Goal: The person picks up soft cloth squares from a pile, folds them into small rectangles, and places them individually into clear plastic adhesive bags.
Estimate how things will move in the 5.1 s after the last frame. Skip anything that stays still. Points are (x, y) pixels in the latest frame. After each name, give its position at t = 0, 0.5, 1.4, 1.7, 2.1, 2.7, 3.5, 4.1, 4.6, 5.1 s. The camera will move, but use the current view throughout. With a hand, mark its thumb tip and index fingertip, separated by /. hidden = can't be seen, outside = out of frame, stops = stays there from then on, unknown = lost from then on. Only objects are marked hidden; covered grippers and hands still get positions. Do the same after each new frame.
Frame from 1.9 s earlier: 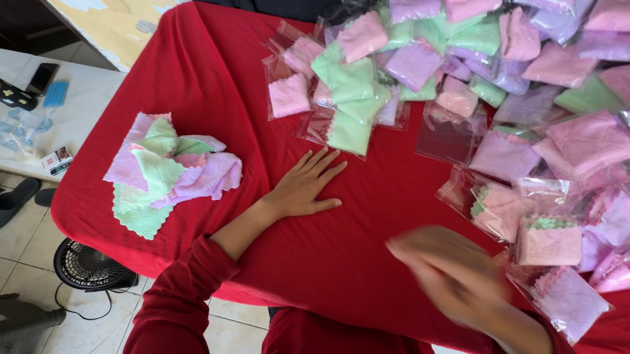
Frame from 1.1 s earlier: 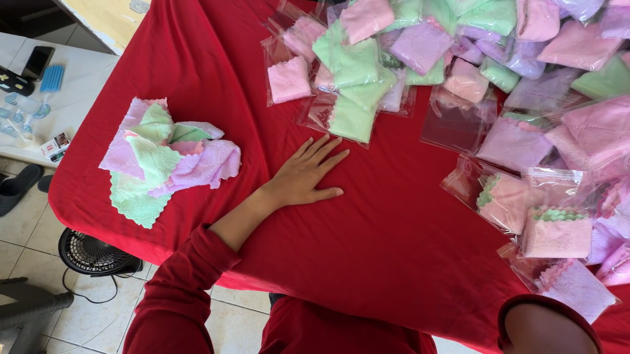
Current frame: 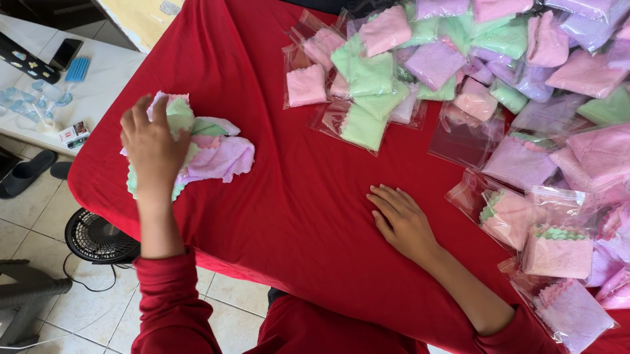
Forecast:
green and pink cloth: (179, 123) (239, 137) (401, 155) (398, 202) (390, 223) (384, 222) (413, 229) (416, 223) (417, 231) (405, 229)
purple and pink cloth: (157, 103) (148, 137) (231, 172) stops
left hand: (179, 134)/(165, 100) (241, 96)/(243, 95) (373, 130)/(374, 121) (337, 210)/(333, 214) (359, 225)/(357, 217) (349, 196)/(338, 164) (420, 225)/(424, 214) (449, 236)/(437, 213) (395, 282)/(429, 210) (409, 193)/(401, 199)
right hand: (374, 212)/(368, 197) (375, 212)/(369, 198) (484, 174)/(484, 165) (454, 260)/(447, 249) (430, 248)/(422, 234) (426, 216)/(431, 189) (444, 213)/(450, 187) (457, 232)/(467, 251) (442, 239)/(464, 258) (408, 227)/(416, 226)

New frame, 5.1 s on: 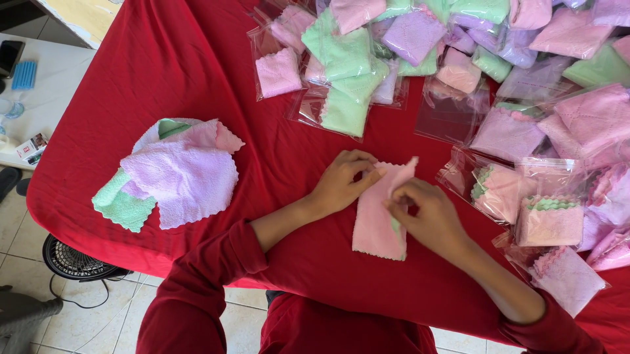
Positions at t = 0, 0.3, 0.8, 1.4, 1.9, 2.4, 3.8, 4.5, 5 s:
green and pink cloth: (382, 209) (380, 207) (376, 207) (384, 186) (386, 178) (389, 186) stops
clear plastic bag: (450, 113) (450, 113) (450, 113) (450, 113) (450, 113) (460, 119) (371, 188) (384, 158) (402, 165)
left hand: (382, 172)/(377, 178) (378, 170)/(374, 167) (377, 166)/(371, 154) (379, 190)/(386, 183) (395, 209)/(407, 195) (396, 228)/(408, 194) (384, 181)/(386, 186) (346, 141)/(387, 138) (371, 158)/(382, 148)
right hand: (386, 207)/(393, 204) (371, 220)/(371, 213) (395, 247)/(372, 237) (404, 175)/(391, 173) (406, 172)/(400, 165) (436, 147)/(438, 130) (422, 138)/(402, 149) (388, 180)/(399, 150) (397, 176)/(390, 159)

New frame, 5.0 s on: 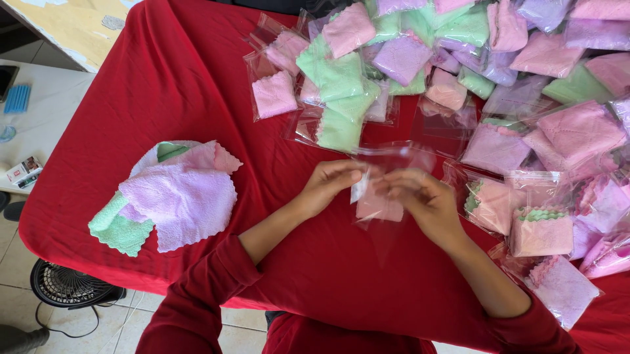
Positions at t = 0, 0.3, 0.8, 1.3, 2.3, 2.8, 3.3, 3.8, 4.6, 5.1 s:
green and pink cloth: (380, 201) (380, 201) (390, 204) (390, 202) (401, 165) (397, 178) (404, 189) (390, 191) (388, 195) (367, 205)
clear plastic bag: (392, 182) (374, 176) (371, 223) (358, 218) (364, 208) (360, 206) (359, 209) (357, 210) stops
left hand: (363, 173)/(373, 164) (355, 164)/(362, 167) (370, 200)/(374, 214) (364, 179)/(367, 184) (367, 187)/(373, 167) (368, 184)/(375, 161) (371, 191)/(379, 161) (372, 190)/(378, 166) (369, 191)/(382, 173) (374, 203)/(386, 176)
right hand: (389, 190)/(382, 174) (388, 189)/(394, 177) (399, 200)/(392, 197) (398, 197)/(393, 193) (417, 172)/(427, 155) (415, 185)/(419, 173) (408, 188)/(406, 163) (392, 193)/(396, 164) (403, 198)/(404, 183) (377, 205)/(377, 188)

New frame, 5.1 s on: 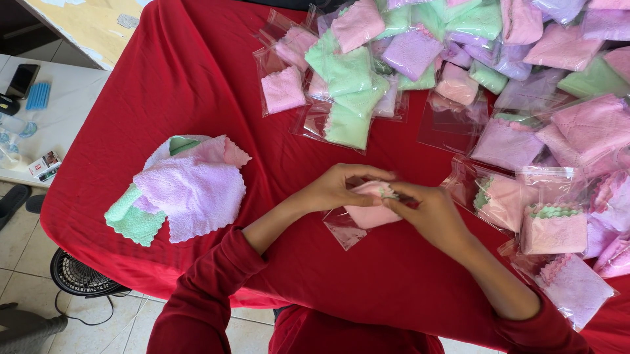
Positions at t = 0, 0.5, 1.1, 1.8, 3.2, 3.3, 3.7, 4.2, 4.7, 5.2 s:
green and pink cloth: (374, 205) (420, 152) (392, 156) (389, 164) (362, 136) (375, 148) (389, 150) (398, 182) (383, 169) (388, 185)
clear plastic bag: (361, 211) (405, 147) (391, 159) (389, 166) (378, 135) (392, 147) (405, 148) (399, 168) (387, 156) (387, 173)
left hand: (381, 203)/(394, 175) (358, 185)/(374, 132) (385, 186)/(388, 164) (381, 181)/(379, 164) (362, 154)/(350, 130) (373, 168)/(359, 141) (383, 183)/(373, 143) (380, 191)/(382, 142) (364, 155)/(370, 143) (366, 170)/(371, 153)
right hand: (384, 204)/(385, 187) (444, 167)/(443, 159) (408, 176)/(412, 170) (403, 180)/(411, 177) (396, 183)/(394, 163) (390, 184)/(386, 167) (427, 164)/(423, 157) (426, 170)/(449, 141) (406, 181)/(413, 159) (413, 192)/(410, 184)

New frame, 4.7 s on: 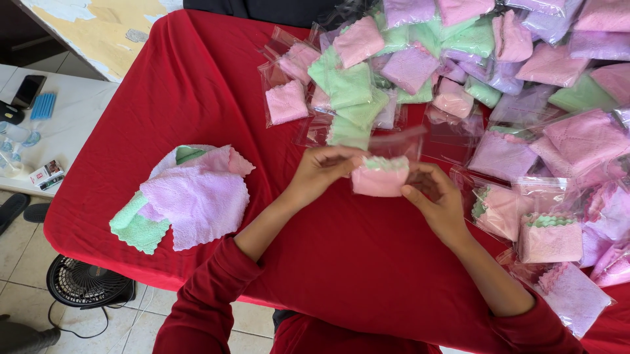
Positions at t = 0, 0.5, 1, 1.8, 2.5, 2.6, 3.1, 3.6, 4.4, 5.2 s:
green and pink cloth: (380, 177) (383, 193) (383, 161) (340, 57) stops
clear plastic bag: (384, 165) (384, 182) (384, 146) (342, 52) stops
purple and pink cloth: (199, 198) (199, 198) (199, 198) (199, 198) (199, 198) (197, 176) (258, 165) (389, 193) (381, 197) (386, 205)
left hand: (362, 164)/(367, 152) (364, 178)/(368, 162) (308, 129)/(318, 120) (361, 195)/(361, 169) (256, 195)/(253, 187) (239, 218)/(233, 198) (273, 144)/(271, 119) (392, 151)/(405, 135) (305, 231)/(309, 233) (368, 225)/(366, 184)
right hand: (402, 189)/(409, 168) (409, 199)/(406, 192) (405, 167)/(403, 164) (381, 195)/(375, 179) (381, 196)/(375, 179) (382, 196)/(376, 179) (379, 198)/(374, 179) (385, 196)/(386, 187) (438, 257)/(435, 250) (391, 215)/(395, 186)

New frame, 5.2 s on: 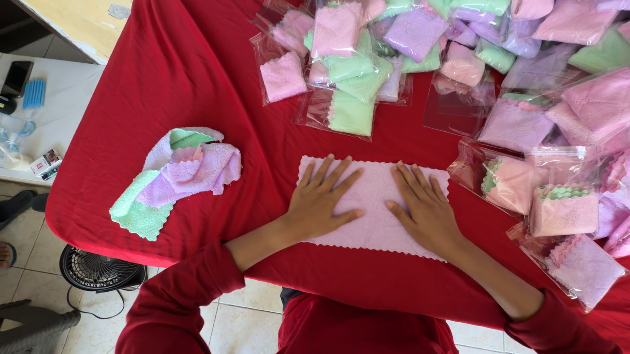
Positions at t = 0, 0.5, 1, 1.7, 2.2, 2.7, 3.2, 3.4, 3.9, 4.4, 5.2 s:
purple and pink cloth: (372, 206) (370, 206) (375, 208) (413, 209) (411, 206) (397, 209) (394, 210) (397, 209) (396, 210) (382, 209) (374, 207)
left hand: (362, 214)/(361, 171) (316, 191)/(293, 172) (330, 179)/(319, 174) (404, 194)/(406, 179) (406, 230)/(415, 227) (375, 242)/(390, 177) (367, 247)/(378, 174) (385, 230)/(391, 179) (370, 266)/(399, 197) (369, 181)/(380, 173) (376, 170)/(377, 152)
right hand: (387, 203)/(391, 172) (401, 199)/(415, 165) (399, 200)/(413, 165) (450, 183)/(441, 161) (429, 189)/(422, 172) (379, 237)/(390, 178) (379, 238)/(390, 179) (400, 210)/(406, 172) (421, 212)/(446, 231) (393, 211)/(398, 209) (370, 241)/(365, 220)

